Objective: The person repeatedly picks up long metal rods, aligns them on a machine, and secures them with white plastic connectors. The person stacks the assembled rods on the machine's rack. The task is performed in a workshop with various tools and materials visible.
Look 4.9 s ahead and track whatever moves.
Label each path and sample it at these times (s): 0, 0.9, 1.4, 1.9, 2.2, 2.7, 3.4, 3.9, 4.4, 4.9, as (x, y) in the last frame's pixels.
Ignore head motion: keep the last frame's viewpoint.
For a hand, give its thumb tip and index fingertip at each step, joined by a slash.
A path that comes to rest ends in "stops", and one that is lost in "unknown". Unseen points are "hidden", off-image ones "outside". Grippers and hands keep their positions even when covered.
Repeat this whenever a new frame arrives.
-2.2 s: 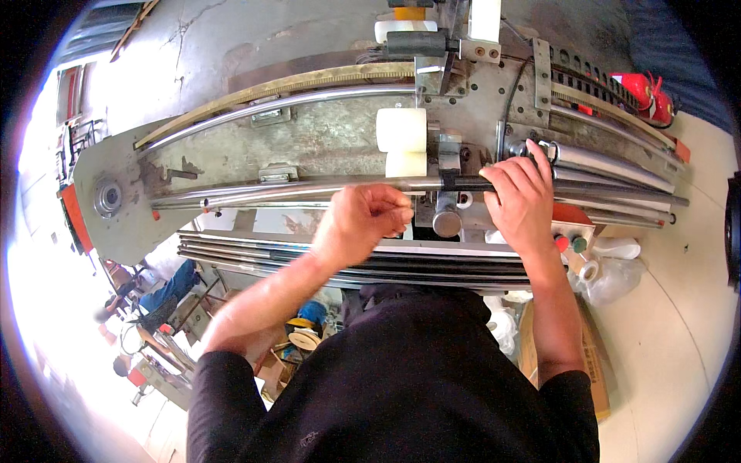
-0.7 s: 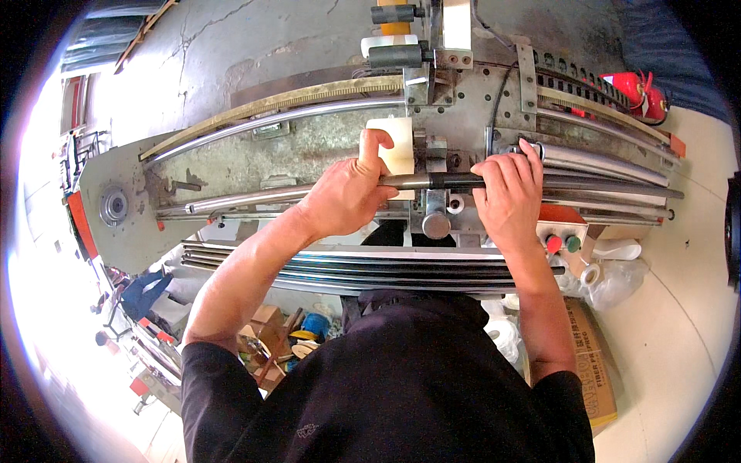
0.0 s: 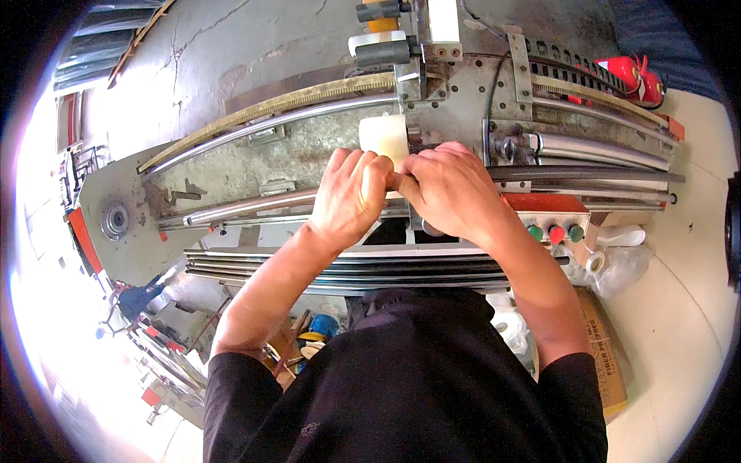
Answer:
long metal rod with black sleeve: (431, 179) (421, 165) (426, 156) (439, 154) (460, 147) (450, 141) (440, 136) (419, 138) (427, 138) (469, 145)
left hand: (382, 182)/(385, 168) (344, 178)/(332, 171) (353, 176)/(353, 128) (409, 199)/(398, 135) (404, 193)/(393, 140) (401, 182)/(397, 137) (402, 176)/(395, 134) (392, 175)/(389, 136) (381, 173)/(389, 136) (357, 180)/(368, 141)
right hand: (397, 179)/(415, 175) (410, 174)/(423, 138) (478, 161)/(483, 146) (500, 177)/(512, 151) (571, 253)/(610, 249) (557, 251)/(573, 225) (473, 316)/(480, 294) (505, 283)/(504, 261) (493, 277)/(490, 257) (514, 280)/(533, 246)

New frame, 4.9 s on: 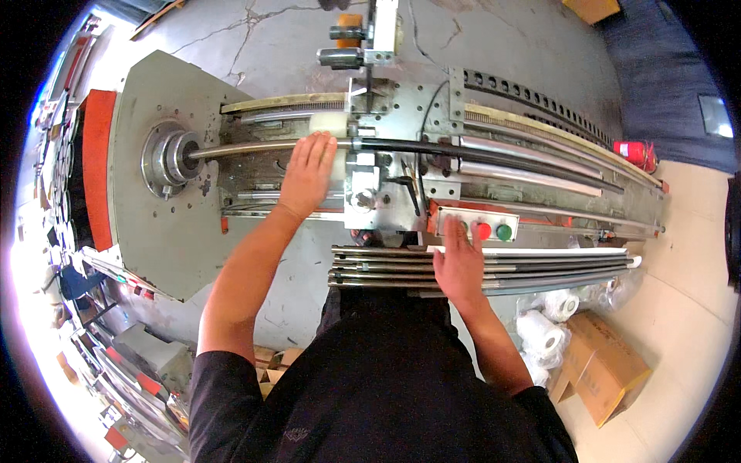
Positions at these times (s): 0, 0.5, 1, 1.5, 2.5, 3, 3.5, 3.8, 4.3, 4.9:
long metal rod with black sleeve: (399, 146) (393, 142) (385, 144) (389, 145) (374, 143) (371, 144) (364, 143) (356, 142) (345, 143) (332, 142)
left hand: (324, 167)/(333, 139) (326, 184)/(328, 150) (259, 155)/(253, 143) (233, 159)/(226, 153) (305, 154)/(295, 150) (225, 163)/(215, 157) (296, 165)/(286, 151) (302, 161)/(290, 147) (220, 165)/(212, 160) (314, 160)/(306, 146)
right hand: (440, 247)/(451, 215) (470, 149)/(490, 126) (460, 161)/(477, 133) (458, 162)/(472, 138) (456, 166)/(474, 140) (472, 168)/(490, 142) (446, 165)/(465, 138) (431, 163)/(449, 136) (456, 164)/(475, 138) (406, 161)/(425, 133)

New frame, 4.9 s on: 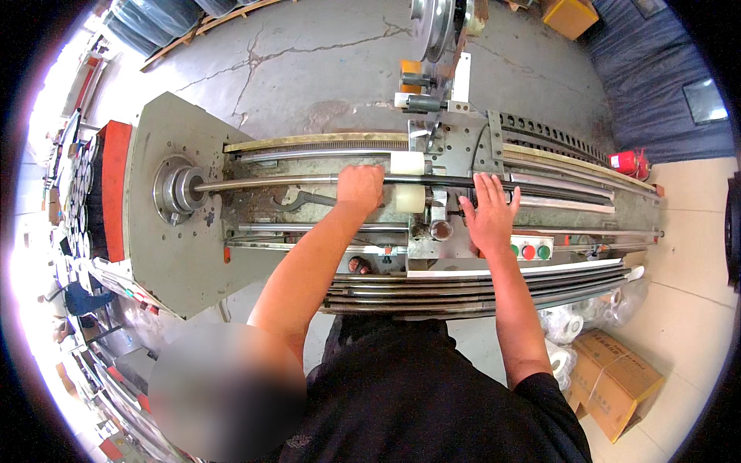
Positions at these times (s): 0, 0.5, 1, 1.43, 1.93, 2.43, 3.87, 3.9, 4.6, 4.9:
long metal rod with black sleeve: (399, 178) (383, 179) (387, 178) (403, 177) (396, 181) (395, 179) (381, 180) (381, 179) (372, 179) (372, 179)
left hand: (378, 193)/(371, 181) (279, 189)/(270, 183) (294, 193)/(284, 182) (368, 190)/(359, 181) (292, 192)/(281, 189) (328, 194)/(318, 182) (361, 194)/(352, 183) (370, 193)/(362, 182) (294, 192)/(284, 186) (280, 195)/(269, 190)
right hand: (465, 197)/(479, 175) (439, 200)/(456, 176) (442, 198)/(463, 174) unknown

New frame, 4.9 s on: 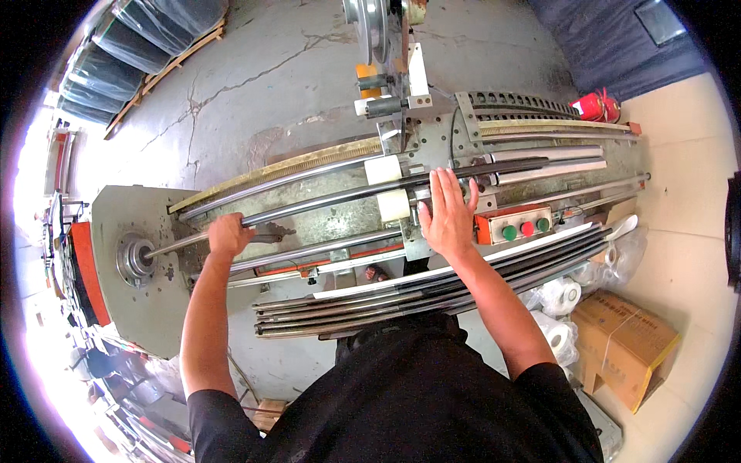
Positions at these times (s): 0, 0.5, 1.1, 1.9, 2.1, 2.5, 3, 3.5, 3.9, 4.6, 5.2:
long metal rod with black sleeve: (345, 196) (333, 198) (328, 197) (321, 199) (319, 198) (303, 198) (303, 201) (289, 203) (284, 203) (316, 197) (317, 196)
left hand: (254, 232)/(242, 228) (370, 206)/(359, 193) (252, 227)/(242, 224) (380, 200)/(366, 183) (359, 203)/(346, 189) (241, 225)/(228, 226) (300, 221)/(280, 214) (359, 200)/(353, 186) (244, 223)/(235, 217) (341, 203)/(328, 191) (287, 215)/(276, 207)
right hand: (424, 204)/(437, 173) (425, 203)/(436, 173) (428, 201)/(438, 171) (428, 199)/(440, 170) (429, 198)/(441, 169) (435, 196)/(445, 169) (434, 196)/(445, 170) (434, 194)/(441, 168) (435, 192)/(441, 166) (423, 196)/(432, 167) (426, 198)/(434, 169)

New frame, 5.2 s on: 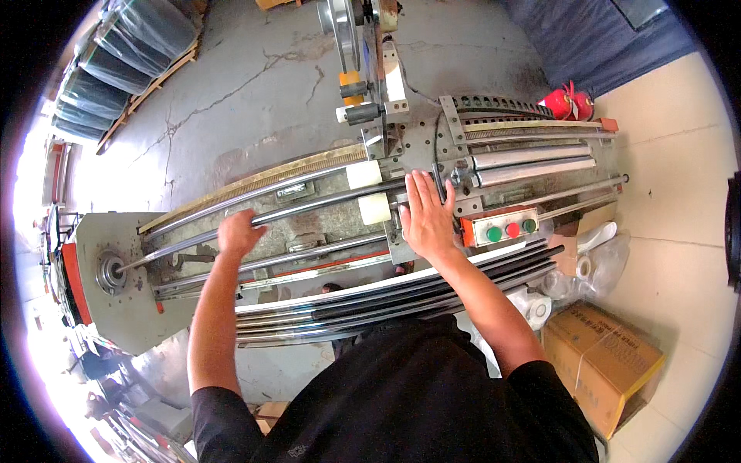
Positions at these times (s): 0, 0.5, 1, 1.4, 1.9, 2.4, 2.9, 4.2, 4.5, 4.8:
long metal rod with black sleeve: (292, 210) (284, 212) (284, 215) (284, 217) (279, 216) (268, 220) (264, 218) stops
small white tape strip: (373, 140) (373, 140) (373, 140) (373, 141) (373, 141) (373, 140) (395, 180) (441, 241) (425, 221) (418, 222)
left hand: (264, 230)/(253, 223) (315, 221)/(302, 208) (289, 225)/(282, 211) (241, 239)/(234, 233) (307, 223)/(299, 204) (356, 216)/(349, 196) (357, 216)/(352, 193) (352, 199)/(340, 189) (351, 199)/(339, 186) (351, 201)/(339, 176)
right hand: (404, 208)/(411, 177) (403, 209)/(409, 177) (390, 144)/(394, 142) (362, 145)/(368, 155) (356, 154)/(373, 161) (372, 125)/(374, 134) (399, 181)/(398, 183) (440, 246)/(441, 241) (438, 238)/(430, 214) (429, 231)/(419, 218)

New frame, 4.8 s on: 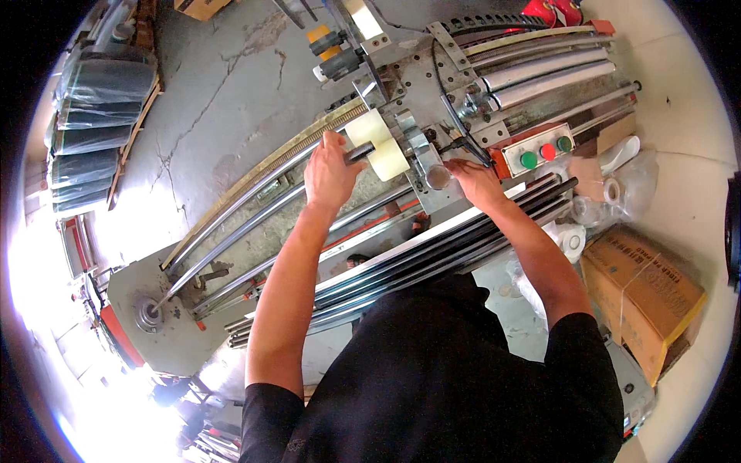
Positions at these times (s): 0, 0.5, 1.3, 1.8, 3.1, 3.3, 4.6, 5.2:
long metal rod with black sleeve: (269, 210) (270, 208) (267, 209) (257, 207) (255, 215) (253, 218) (256, 219) (259, 223)
small white tape strip: (446, 169) (454, 171) (457, 200) (392, 172) (373, 166) (359, 145) (380, 184) (389, 176)
left hand: (362, 165)/(340, 142) (364, 140)/(352, 134) (360, 145)/(352, 144) (356, 143)/(357, 155) (366, 142)/(371, 153) (367, 145)/(371, 156) (359, 148)/(352, 148) (375, 148)/(370, 153)
right hand: (460, 176)/(446, 164) (455, 177)/(457, 164) (462, 201)/(471, 198) (391, 181)/(405, 167) (380, 178)/(398, 166) (376, 137)/(380, 138) (399, 165)/(396, 181) (390, 158)/(380, 163)

